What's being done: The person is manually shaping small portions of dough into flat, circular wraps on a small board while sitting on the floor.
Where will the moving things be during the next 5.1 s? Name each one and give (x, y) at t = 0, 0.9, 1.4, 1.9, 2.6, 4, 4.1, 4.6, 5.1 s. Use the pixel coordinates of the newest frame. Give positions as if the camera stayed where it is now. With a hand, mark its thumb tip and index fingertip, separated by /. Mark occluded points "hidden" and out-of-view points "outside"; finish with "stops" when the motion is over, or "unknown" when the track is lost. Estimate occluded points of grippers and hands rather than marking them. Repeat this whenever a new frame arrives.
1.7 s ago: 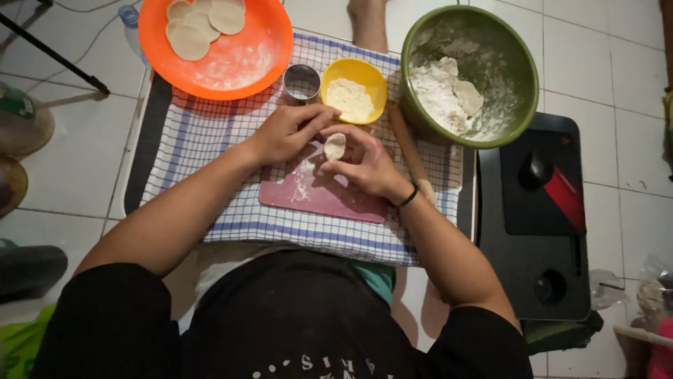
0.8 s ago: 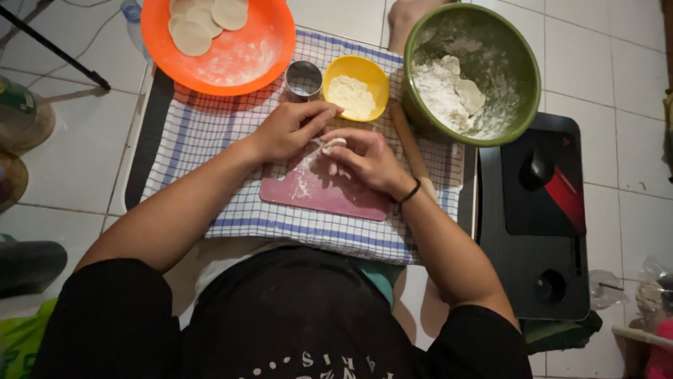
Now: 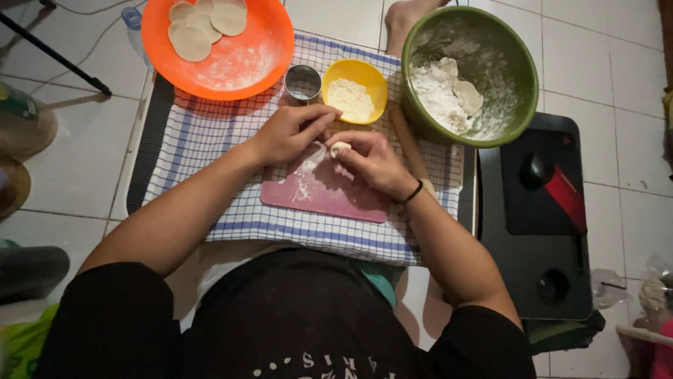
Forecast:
small piece of white dough: (340, 149) (335, 145) (336, 144) (340, 146) (329, 127) (331, 137) stops
left hand: (327, 121)/(341, 117) (326, 121)/(342, 117) (327, 122)/(341, 116) (338, 157)/(344, 134) (329, 137)/(331, 114) (332, 148)/(336, 127) stops
right hand: (335, 153)/(326, 145) (337, 147)/(325, 122) (346, 142)/(331, 125) (345, 149)/(335, 111) (340, 144)/(333, 113) (484, 90)/(474, 98) (472, 91)/(477, 102) (482, 89)/(482, 101) (474, 90)/(470, 98)

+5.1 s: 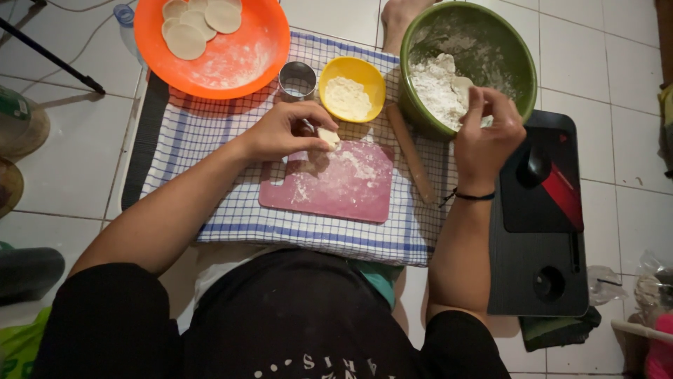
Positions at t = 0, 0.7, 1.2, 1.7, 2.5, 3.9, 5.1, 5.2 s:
small piece of white dough: (329, 137) (330, 137) (330, 137) (331, 140) (325, 149) hidden (347, 85) (343, 90)
left hand: (329, 150)/(335, 129) (330, 151)/(335, 131) (330, 152)/(335, 131) (329, 154)/(335, 131) (326, 163)/(335, 137) (326, 146)/(330, 143) (332, 145)/(334, 141) (331, 144)/(334, 140)
right hand: (473, 86)/(469, 94) (417, 126)/(431, 120) (413, 119)/(424, 119) (379, 127)/(391, 143) (329, 158)/(333, 136) (350, 103)/(343, 97) (349, 87)/(349, 82) (343, 94)/(346, 85)

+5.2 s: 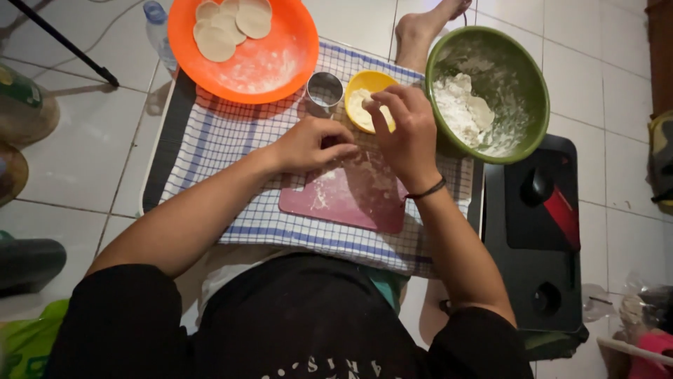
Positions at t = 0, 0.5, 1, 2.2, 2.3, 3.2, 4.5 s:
small piece of white dough: (368, 102) (352, 155) (351, 165) (358, 158) (357, 159) (356, 156) (360, 153)
left hand: (351, 153)/(353, 149) (349, 167)/(353, 150) (349, 146)/(350, 150) (355, 132)/(348, 152) (355, 132)/(349, 152) (356, 152)/(351, 148) (363, 152)/(363, 151)
right hand: (368, 105)/(372, 98) (355, 154)/(357, 153) (341, 176)/(344, 157) (356, 159)/(345, 153) (356, 160)/(346, 155) (347, 172)/(351, 127) (355, 165)/(364, 177)

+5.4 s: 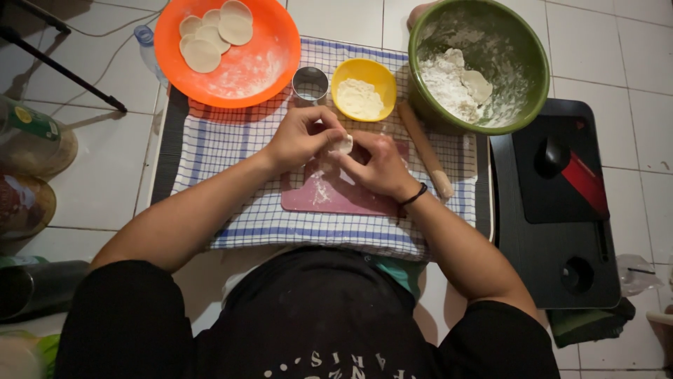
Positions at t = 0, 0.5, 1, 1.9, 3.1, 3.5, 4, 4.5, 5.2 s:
small piece of white dough: (342, 145) (346, 147) (338, 142) (337, 140) (349, 138) (348, 136) (348, 132) (346, 136) (347, 131)
left hand: (343, 136)/(341, 132) (350, 147)/(348, 141) (340, 126)/(337, 126) (349, 155)/(345, 142) (348, 146)/(352, 124) (347, 144)/(350, 124) (346, 143)/(349, 122) (348, 140)/(345, 128) (347, 135)/(345, 123)
right hand: (331, 157)/(349, 158) (338, 157)/(353, 168) (333, 159)/(354, 163) (343, 153)/(335, 139) (346, 146)/(339, 137) (351, 141)/(340, 133) (349, 143)/(355, 116) (349, 139)/(348, 130) (349, 133)/(347, 125)

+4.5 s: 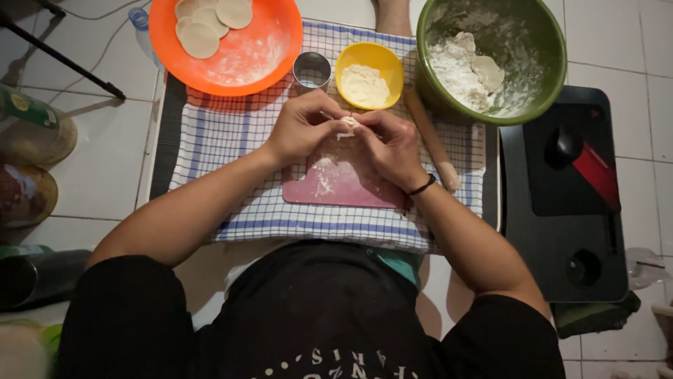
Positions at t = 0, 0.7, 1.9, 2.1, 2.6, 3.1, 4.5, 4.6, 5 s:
right hand: (353, 128)/(352, 118) (353, 122)/(351, 112) (349, 133)/(351, 126) (342, 138)/(346, 119) (351, 136)/(350, 125) (366, 121)/(352, 132) (356, 128)/(357, 149) (359, 123)/(360, 149) (359, 129)/(367, 153)

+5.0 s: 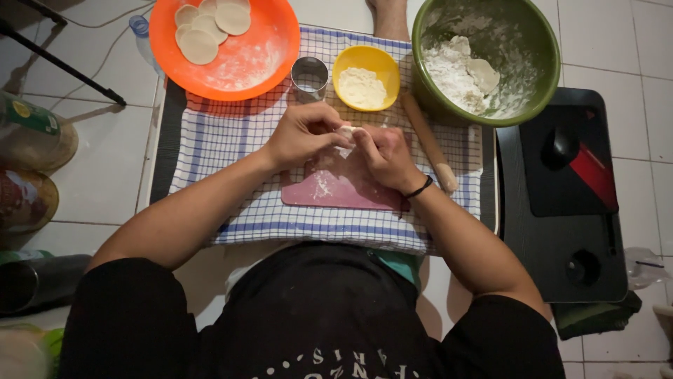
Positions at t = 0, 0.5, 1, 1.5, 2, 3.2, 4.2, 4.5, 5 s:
small piece of white dough: (347, 133) (348, 118) (358, 122) (363, 121) (346, 132) (353, 137) (349, 140) (348, 143) (345, 146)
left hand: (349, 143)/(344, 129) (343, 124)/(340, 112) (346, 126)/(344, 125) (334, 111)/(339, 117) (336, 104)/(340, 116) stops
right hand: (358, 131)/(367, 155) (344, 139)/(347, 126) (353, 129)/(353, 123) (354, 131)/(350, 110) (336, 143)/(325, 129) (345, 142)/(338, 137) (342, 148)/(334, 139) (342, 146)/(333, 141) (341, 148)/(335, 146)

